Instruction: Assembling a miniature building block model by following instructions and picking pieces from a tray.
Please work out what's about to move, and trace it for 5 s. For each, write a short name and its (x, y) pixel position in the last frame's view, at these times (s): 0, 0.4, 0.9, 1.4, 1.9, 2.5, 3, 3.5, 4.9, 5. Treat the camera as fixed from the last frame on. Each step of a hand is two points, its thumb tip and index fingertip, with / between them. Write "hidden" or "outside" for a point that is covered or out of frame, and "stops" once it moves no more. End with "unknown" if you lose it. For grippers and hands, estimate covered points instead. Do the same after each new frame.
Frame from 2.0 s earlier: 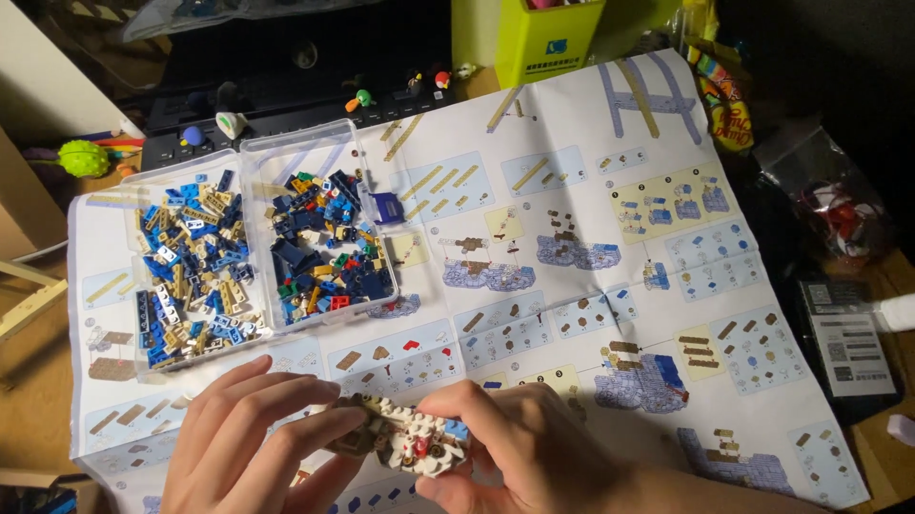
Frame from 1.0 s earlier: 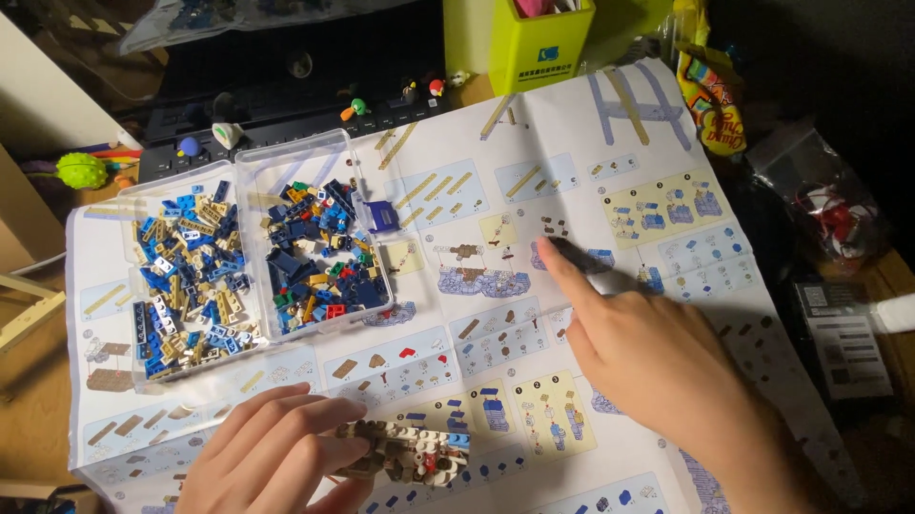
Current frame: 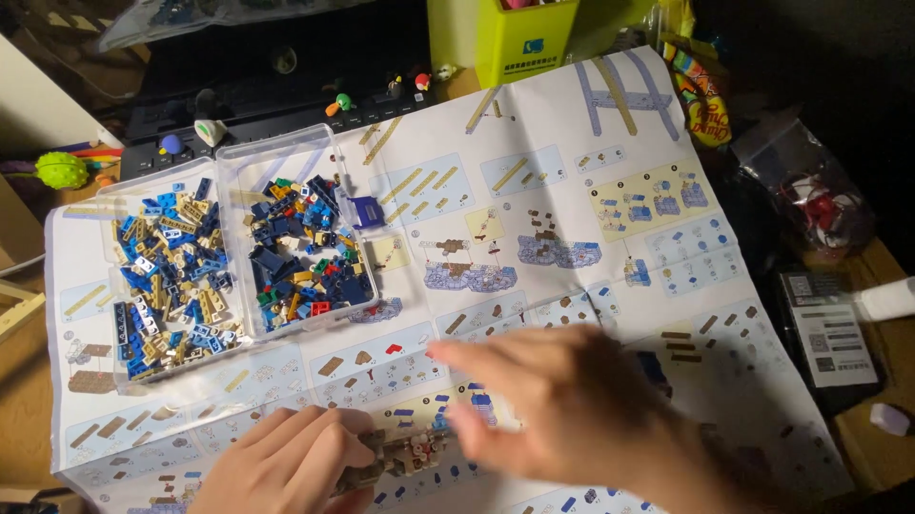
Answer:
left hand: (368, 468)/(348, 464) (370, 474)/(342, 471) (360, 459)/(342, 480) (360, 464)/(341, 473) (377, 469)/(350, 462) (373, 466)/(355, 464) (365, 464)/(355, 456) (396, 486)/(359, 463) (343, 462)/(304, 458) (342, 467)/(299, 466)
right hand: (472, 396)/(438, 343) (424, 480)/(430, 436) (409, 459)/(434, 446) (411, 435)/(424, 389) (541, 445)/(564, 324) (587, 402)/(583, 328) (613, 241)/(565, 227) (528, 317)/(511, 314) (535, 259)/(524, 250) (489, 259)/(477, 248)

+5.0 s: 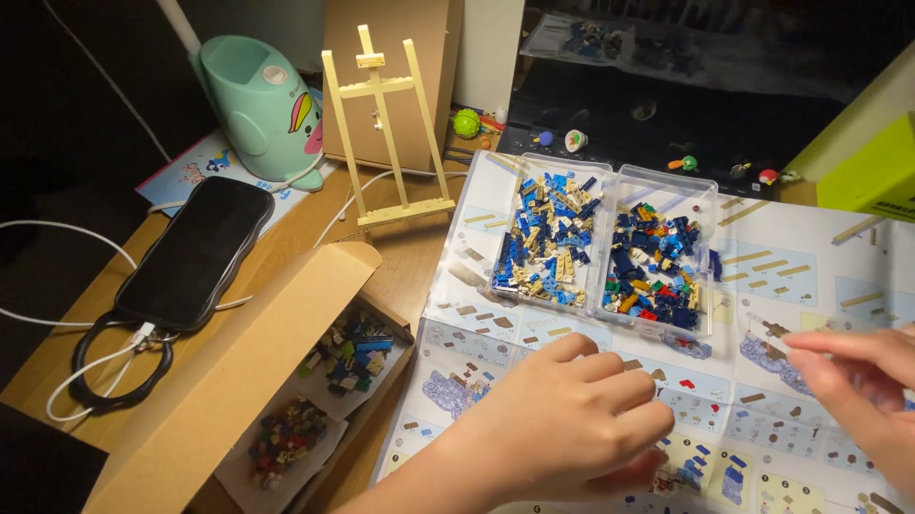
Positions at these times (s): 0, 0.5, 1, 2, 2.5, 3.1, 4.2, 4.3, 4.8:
small white block piece: hidden hidden hidden (513, 196) (624, 241) outside outside stops
left hand: (665, 453)/(626, 429) (646, 426)/(647, 453) (635, 415)/(631, 443) (637, 415)/(637, 438) (651, 432)/(625, 445) (648, 457)/(628, 442) (629, 420)/(610, 418) (627, 420)/(615, 420) (642, 445)/(622, 430)
right hand: (796, 360)/(783, 344) (560, 252)/(550, 225) (519, 207)/(513, 188) (519, 196)/(523, 194) (644, 239)/(630, 239) outside outside outside outside/(895, 498)

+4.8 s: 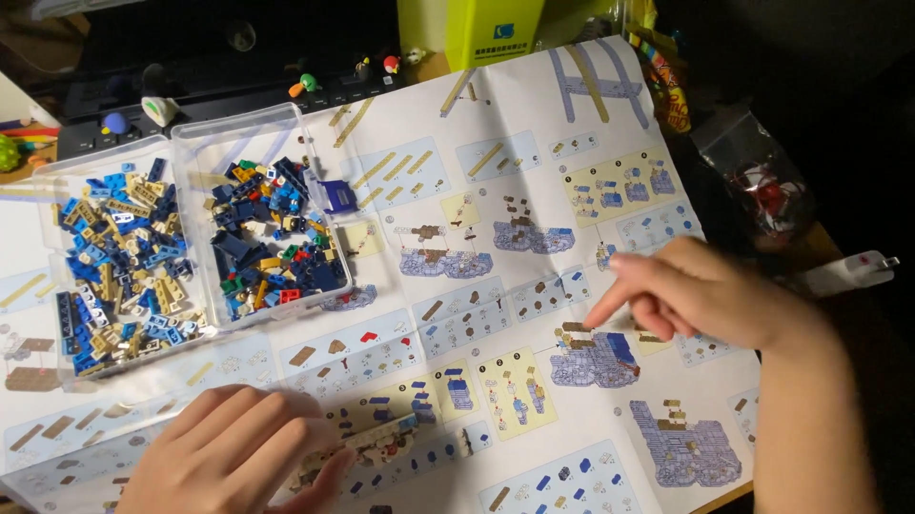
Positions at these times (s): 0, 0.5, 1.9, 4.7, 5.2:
left hand: (351, 442)/(323, 442) (371, 490)/(324, 457) (376, 485)/(319, 470) (383, 414)/(378, 410) (367, 431)/(357, 452)
right hand: (618, 262)/(585, 320) (548, 348)/(584, 419) (584, 256)/(551, 284) unknown

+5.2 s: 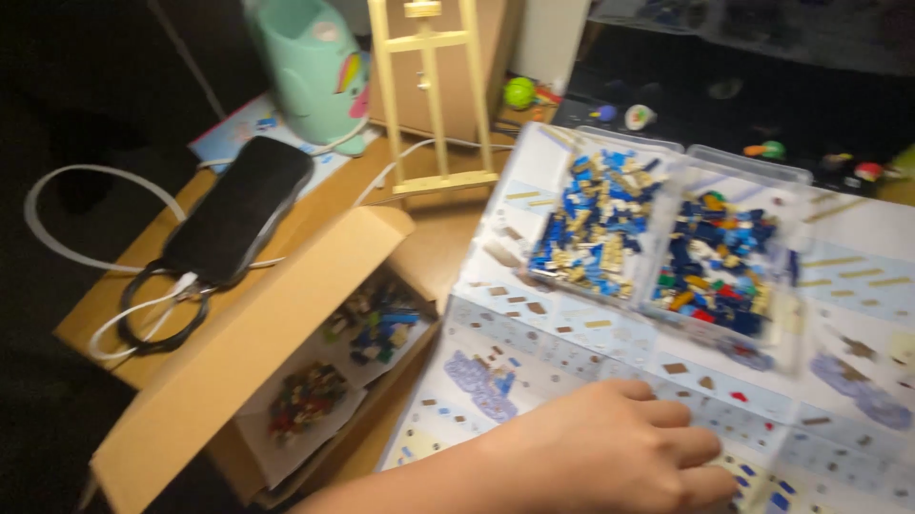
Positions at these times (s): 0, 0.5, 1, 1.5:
left hand: (700, 474)/(687, 484) (718, 489)/(694, 487) (727, 482)/(695, 487) outside/(677, 475)

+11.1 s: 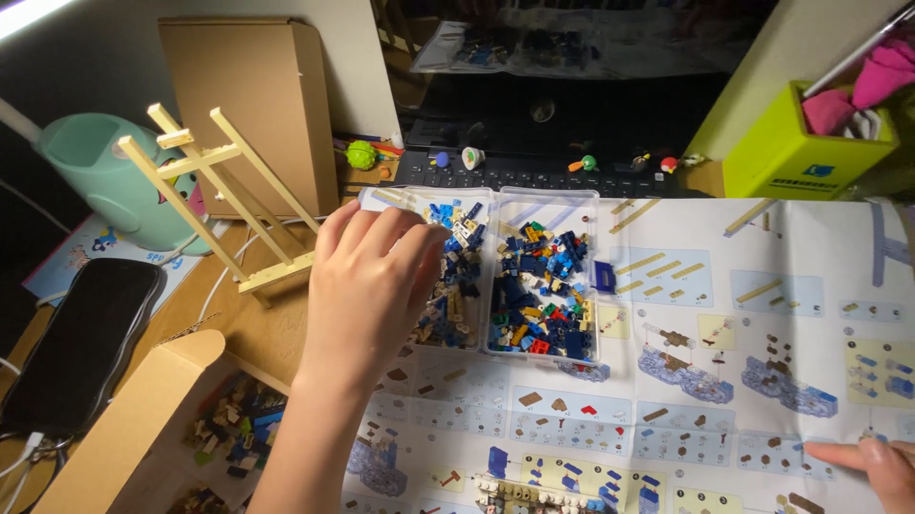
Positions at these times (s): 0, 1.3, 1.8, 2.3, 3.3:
lidded cardboard box of blocks: (179, 435) (179, 435) (179, 435) (203, 463) (157, 438)
left hand: (441, 235)/(432, 240) (506, 283)/(510, 286) outside outside outside
right hand: (865, 427)/(810, 445) (823, 443)/(782, 455) unknown

